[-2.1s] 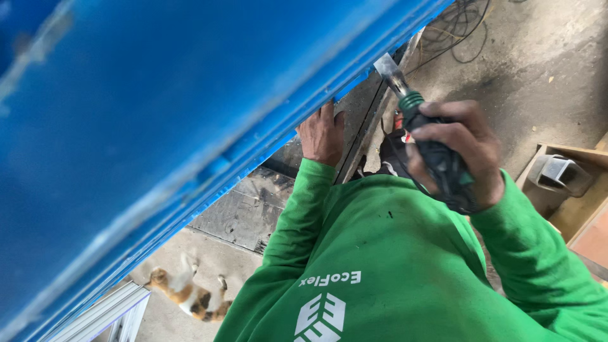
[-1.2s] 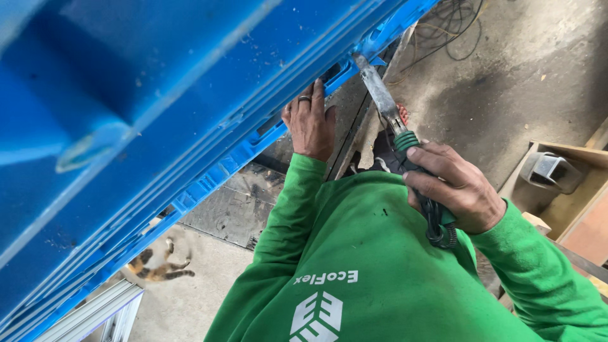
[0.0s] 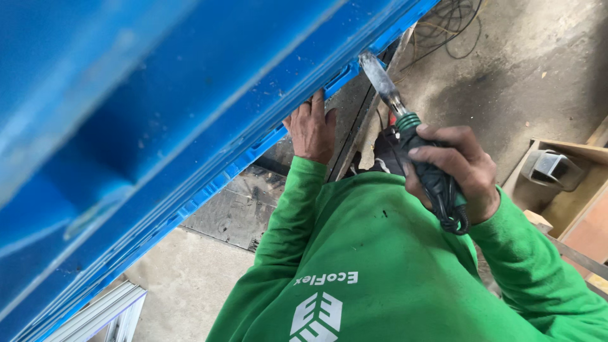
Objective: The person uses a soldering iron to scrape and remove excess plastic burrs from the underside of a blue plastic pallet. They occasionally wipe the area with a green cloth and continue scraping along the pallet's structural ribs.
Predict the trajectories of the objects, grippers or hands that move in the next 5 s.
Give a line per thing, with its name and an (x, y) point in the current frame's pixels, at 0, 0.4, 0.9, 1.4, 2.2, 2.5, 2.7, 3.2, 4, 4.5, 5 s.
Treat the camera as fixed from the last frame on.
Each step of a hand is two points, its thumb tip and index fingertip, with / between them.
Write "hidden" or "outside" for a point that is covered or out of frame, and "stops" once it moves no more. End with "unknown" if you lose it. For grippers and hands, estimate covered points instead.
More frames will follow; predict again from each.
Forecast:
soldering iron with green and black handle: (407, 123) (408, 134) (445, 131) outside outside outside outside outside outside hidden hidden
crumpled green cloth: hidden hidden hidden hidden outside outside outside outside (441, 169) (370, 161) (350, 159)
left hand: (334, 114)/(316, 84) (334, 112)/(316, 82) (340, 110)/(321, 83) (415, 142)/(412, 136) (600, 44)/(580, 32) outside outside/(488, 2) (485, 23)/(474, 32) (423, 160)/(418, 162) (371, 118)/(360, 113) (347, 120)/(337, 116)
right hand: (405, 169)/(416, 150) (420, 188)/(408, 169) (446, 192)/(438, 171) (531, 136)/(553, 117) outside/(563, 42) outside outside outside (470, 72)/(441, 66) (424, 54)/(406, 38) (436, 42)/(422, 16)

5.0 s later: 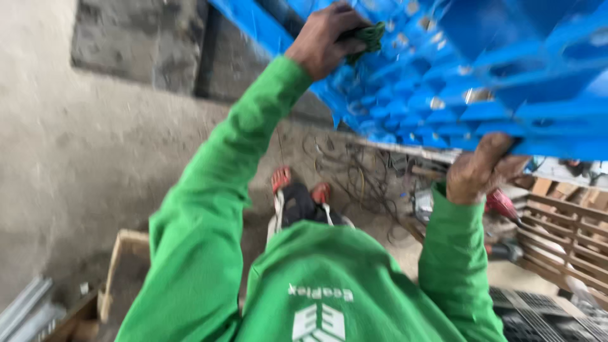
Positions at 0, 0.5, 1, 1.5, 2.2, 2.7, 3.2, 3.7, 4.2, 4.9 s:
crumpled green cloth: (367, 40) (386, 79) (432, 101) (416, 103) (439, 99) (424, 92) (422, 106) (451, 108) (447, 96) (453, 78)
left hand: (359, 47)/(368, 27) (372, 74)/(380, 74) (395, 87)/(395, 90) (377, 77)/(377, 81) (393, 81)/(406, 72) (384, 81)/(401, 75) (378, 98)/(391, 94) (396, 94)/(407, 100) (403, 91)/(404, 101) (389, 64)/(404, 58)
right hand: (509, 141)/(540, 117) (501, 154)/(527, 136) (503, 188)/(533, 181) (494, 192)/(525, 189) (499, 204)/(517, 196) unknown

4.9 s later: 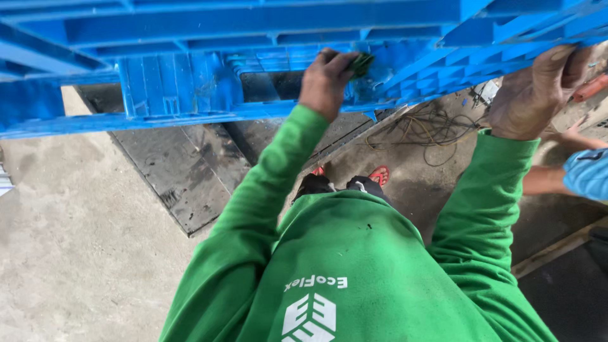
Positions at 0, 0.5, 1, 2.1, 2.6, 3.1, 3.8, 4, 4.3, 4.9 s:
soldering iron with green and black handle: hidden hidden hidden hidden outside outside outside outside (536, 71) (460, 209)
crumpled green cloth: (360, 65) (330, 118) (350, 116) (441, 138) (398, 93) hidden hidden hidden hidden hidden
left hand: (349, 73)/(354, 58) (323, 128)/(326, 113) (347, 125)/(341, 110) (430, 148)/(429, 132) (400, 92)/(389, 79) outside (447, 118)/(449, 106) (417, 132)/(419, 122) (415, 136)/(418, 128) (397, 139)/(399, 127)
right hand: (563, 50)/(584, 17) (557, 69)/(576, 48) (566, 79)/(572, 67) (463, 142)/(467, 122) (433, 160)/(428, 149) (465, 198)/(461, 189) outside outside (510, 94)/(518, 89) (444, 220)/(448, 206)

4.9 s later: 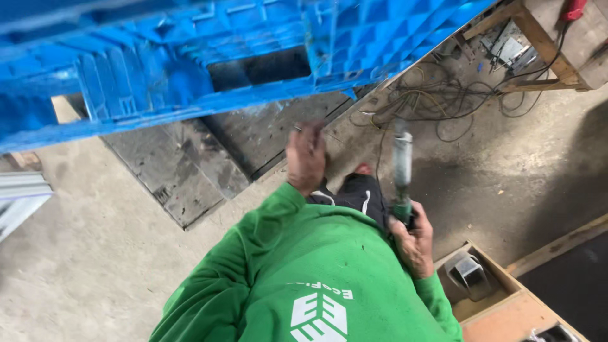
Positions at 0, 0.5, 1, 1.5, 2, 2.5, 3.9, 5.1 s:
soldering iron with green and black handle: (402, 206) (342, 159) (303, 138) (305, 137) (302, 141) (301, 141) (291, 141) (296, 141)
left hand: (323, 136)/(323, 123) (283, 74)/(263, 69) (277, 81)/(259, 75) stops
right hand: (394, 219)/(399, 202) (338, 178)/(346, 162) (297, 158)/(309, 147) (301, 154)/(316, 144) (297, 158)/(310, 146) (297, 157)/(310, 146) (296, 162)/(293, 148) (292, 157)/(308, 146)

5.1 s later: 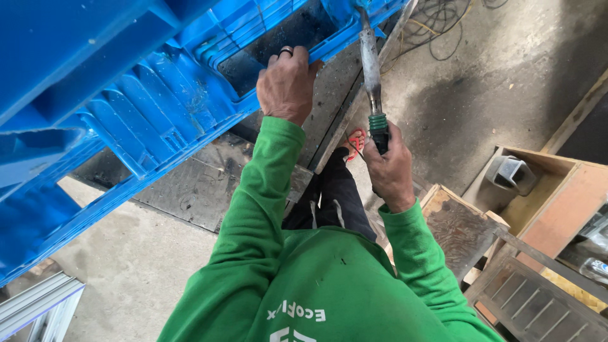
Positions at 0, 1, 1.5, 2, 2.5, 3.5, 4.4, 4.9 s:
soldering iron with green and black handle: (377, 121) (364, 94) (360, 86) (355, 90) (381, 56) (366, 50) (369, 53) (372, 49)
left hand: (321, 63)/(302, 63) (321, 66)/(301, 67) (320, 67)/(301, 68) (318, 69)/(300, 70) (313, 66)/(295, 69) outside (262, 7)/outside (254, 10)/outside
right hand: (367, 139)/(377, 120) (361, 114)/(351, 105) (359, 105)/(347, 97) (351, 113)/(343, 104) (370, 93)/(399, 41) (353, 84)/(391, 27) (358, 82)/(387, 32) (362, 79)/(389, 30)

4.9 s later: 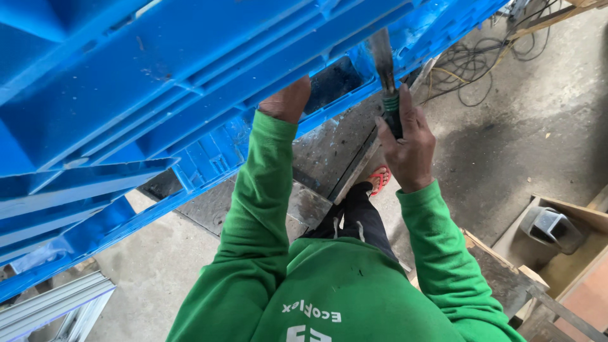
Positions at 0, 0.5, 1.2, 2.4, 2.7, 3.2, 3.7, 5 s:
soldering iron with green and black handle: (390, 99) (396, 95) (394, 94) (358, 126) (357, 126) (360, 129) stops
left hand: (295, 60)/(289, 49) (304, 63)/(295, 51) (300, 56)/(295, 42) (301, 53)/(300, 50) stops
right hand: (380, 122)/(405, 86) (382, 114)/(412, 78) (383, 113)/(411, 77) (376, 132)/(342, 119) (376, 131)/(340, 118) (378, 134)/(342, 122) stops

